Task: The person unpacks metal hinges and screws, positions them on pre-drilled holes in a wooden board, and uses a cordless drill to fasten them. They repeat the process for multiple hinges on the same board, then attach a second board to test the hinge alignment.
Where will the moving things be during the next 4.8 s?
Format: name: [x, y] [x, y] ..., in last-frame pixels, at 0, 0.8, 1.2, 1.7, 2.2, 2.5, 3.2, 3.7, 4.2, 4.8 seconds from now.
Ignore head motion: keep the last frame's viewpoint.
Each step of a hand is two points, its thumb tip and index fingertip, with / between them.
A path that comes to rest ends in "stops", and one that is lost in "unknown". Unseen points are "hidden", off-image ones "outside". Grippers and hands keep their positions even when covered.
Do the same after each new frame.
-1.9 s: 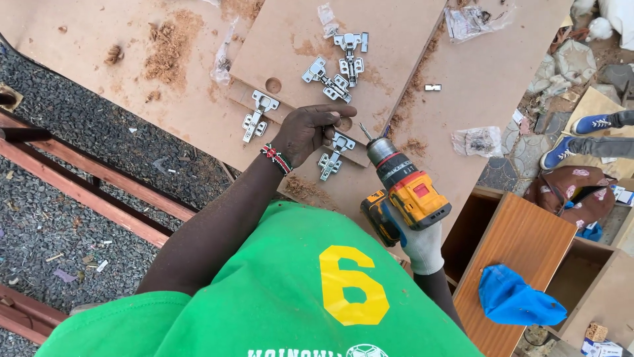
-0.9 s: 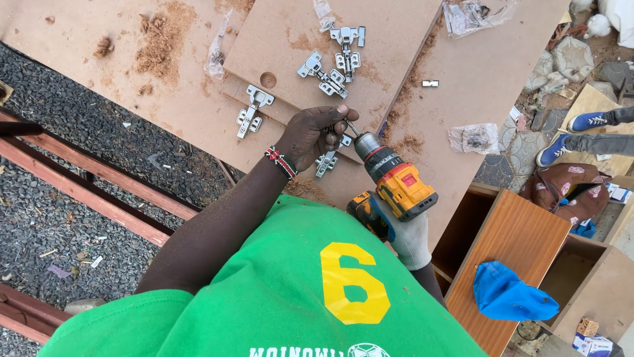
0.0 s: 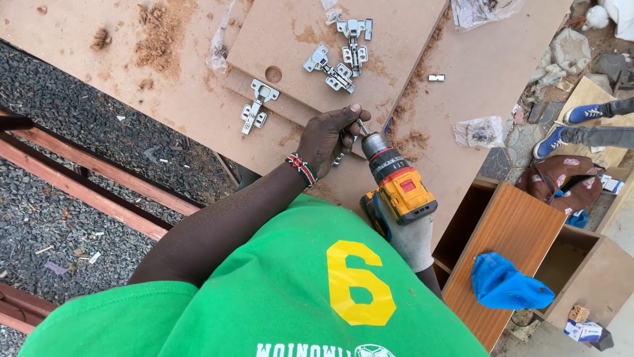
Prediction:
yellow and black cordless drill: [397, 185] [397, 207] [389, 243] [318, 277] [304, 290] [300, 265] [304, 275] [307, 290] [331, 268] [361, 258]
small metal screw: [359, 120] [367, 114] hidden hidden hidden [367, 197] [370, 221] [367, 232] [378, 199] [408, 196]
left hand: [358, 107]/[367, 115] [426, 139]/[430, 99] [388, 235]/[428, 217] [324, 251]/[358, 264] [301, 264]/[347, 286] [326, 247]/[365, 254] [338, 138]/[372, 105] [342, 133]/[360, 104] [348, 123]/[367, 104] [341, 126]/[370, 96]
right hand: [383, 193]/[397, 176] [393, 211]/[403, 200] [387, 231]/[399, 224] [317, 279]/[329, 260] [287, 271]/[306, 270] [277, 251]/[302, 260] [285, 262]/[305, 268] [284, 272]/[287, 269] [311, 239]/[300, 231] [347, 231]/[333, 232]

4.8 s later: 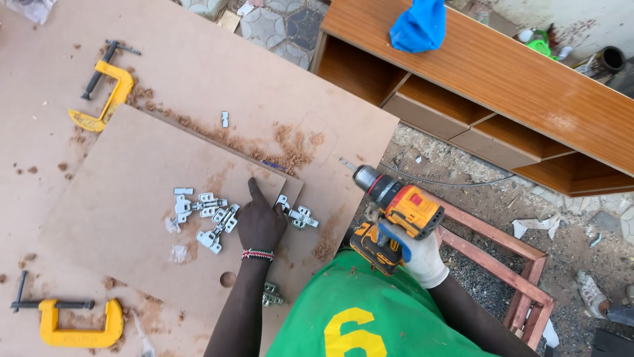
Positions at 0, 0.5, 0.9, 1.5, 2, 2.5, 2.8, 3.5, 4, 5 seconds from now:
yellow and black cordless drill: [402, 206] [444, 169] [417, 176] [344, 174] [315, 152] [295, 168] [294, 175] [289, 178] [283, 182] [280, 189]
small metal screw: [343, 161] [407, 108] [372, 123] hidden hidden hidden hidden hidden hidden hidden
right hand: [377, 218]/[378, 231] [412, 184]/[411, 187] [391, 196]/[391, 200] [331, 197]/[354, 213] [317, 187]/[340, 191] [308, 195]/[325, 193] [305, 199]/[325, 196] [299, 198]/[321, 196] [320, 201]/[325, 191] [306, 188]/[315, 183]

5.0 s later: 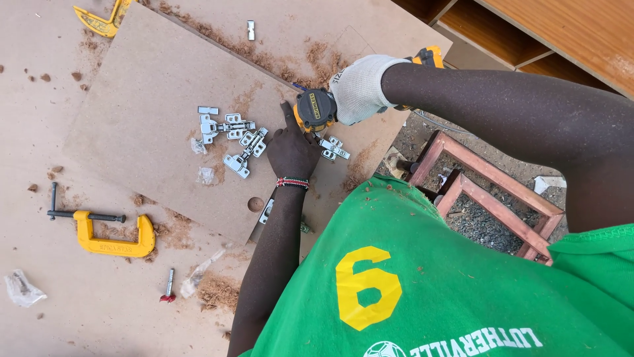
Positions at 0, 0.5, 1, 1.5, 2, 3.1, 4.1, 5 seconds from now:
yellow and black cordless drill: [315, 110] [322, 109] [349, 166] [447, 188] [463, 197] [566, 224] [491, 214] [375, 125]
small metal screw: hidden hidden hidden hidden [396, 156] [491, 168] [449, 160] hidden
left hand: [308, 135]/[283, 100] [310, 135]/[283, 100] [306, 134]/[278, 106] [335, 156]/[342, 143] [391, 164]/[396, 159] [498, 152]/[498, 149] [452, 145]/[456, 143] [281, 183]/[260, 179]
right hand: [344, 111]/[354, 106] [350, 117]/[361, 115] [377, 171]/[370, 160] [437, 209]/[434, 199] [468, 210]/[451, 195] [565, 231]/[560, 223] [491, 226]/[495, 197] [361, 154]/[378, 152]

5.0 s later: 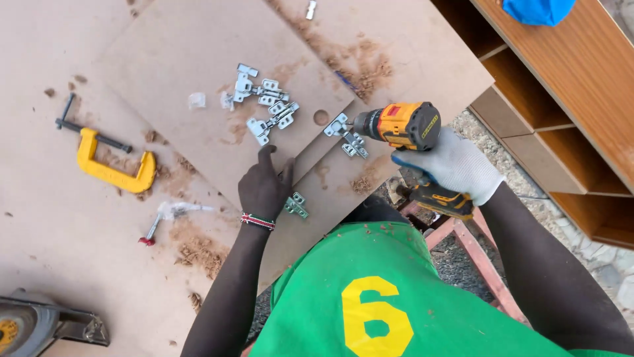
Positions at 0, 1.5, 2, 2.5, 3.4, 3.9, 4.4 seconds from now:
yellow and black cordless drill: [404, 126] [358, 114] [348, 112] [349, 111] [385, 197] [419, 208] [457, 208]
small metal screw: hidden hidden hidden hidden hidden [356, 169] [406, 178]
left hand: [290, 161]/[270, 151] [279, 179]/[271, 175] [279, 179]/[271, 175] [280, 180]/[271, 175] [293, 176]/[302, 167] [355, 167]/[366, 161] [405, 178]/[409, 176]
right hand: [383, 150]/[398, 154] [362, 128]/[379, 131] [367, 124]/[375, 123] [366, 125]/[379, 125] [375, 216]/[375, 201] [414, 227]/[412, 202] [451, 229]/[447, 207]

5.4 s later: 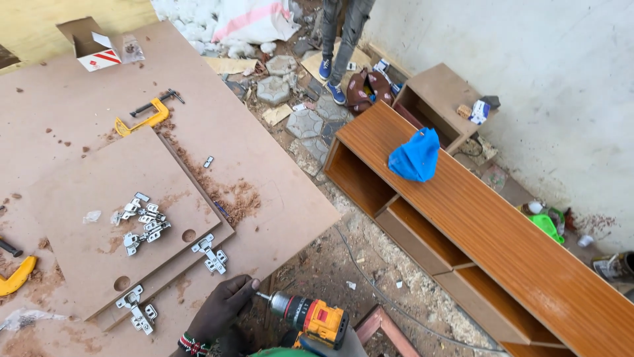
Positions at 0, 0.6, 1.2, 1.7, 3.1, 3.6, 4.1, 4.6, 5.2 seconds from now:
yellow and black cordless drill: [315, 318] [269, 308] [170, 286] [120, 295] [122, 279] [116, 275] [123, 277] [123, 275] [135, 309]
small metal screw: [258, 294] [205, 292] [115, 277] [83, 298] hidden hidden hidden hidden hidden
left hand: [259, 280]/[246, 302] [204, 279]/[205, 300] [99, 300]/[104, 282] [127, 300]/[129, 286] [143, 292]/[141, 282] [144, 294]/[144, 279] [142, 294]/[143, 275] [134, 293]/[135, 281] [118, 293]/[119, 284]
right hand: [290, 321]/[298, 303] [257, 331]/[262, 308] [145, 312]/[171, 309] [107, 316]/[121, 327] [116, 294]/[134, 293] [111, 291]/[138, 287] [123, 288]/[149, 284] [123, 287]/[148, 281] [104, 340]/[149, 314]

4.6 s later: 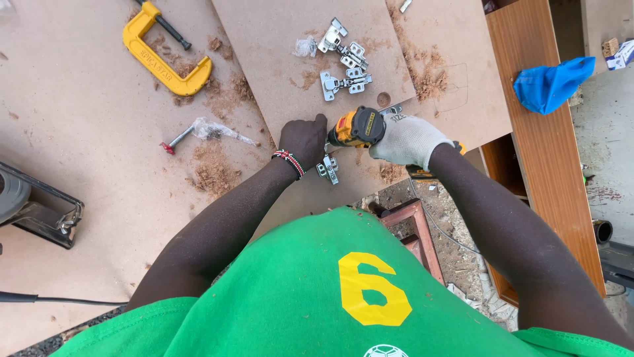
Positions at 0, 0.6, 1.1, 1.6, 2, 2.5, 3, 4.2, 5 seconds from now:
yellow and black cordless drill: [359, 129] [371, 168] [402, 179] [397, 180] [389, 179] [392, 191] [375, 175] [345, 159] [343, 157]
small metal screw: hidden hidden hidden [354, 138] [348, 139] [335, 151] hidden hidden hidden
left hand: [319, 141]/[317, 128] [319, 139]/[314, 128] [331, 140]/[338, 133] [355, 140]/[363, 131] [342, 135]/[348, 134] [333, 143]/[336, 151] [314, 136]/[320, 145] [307, 150]/[310, 153] [309, 152]/[309, 162]
right hand: [370, 144]/[380, 144] [355, 190]/[369, 174] [385, 196]/[390, 195] [386, 199]/[389, 176] [380, 198]/[386, 176] [383, 210]/[380, 186] [372, 193]/[367, 182] [341, 180]/[351, 182] [330, 177]/[351, 171]

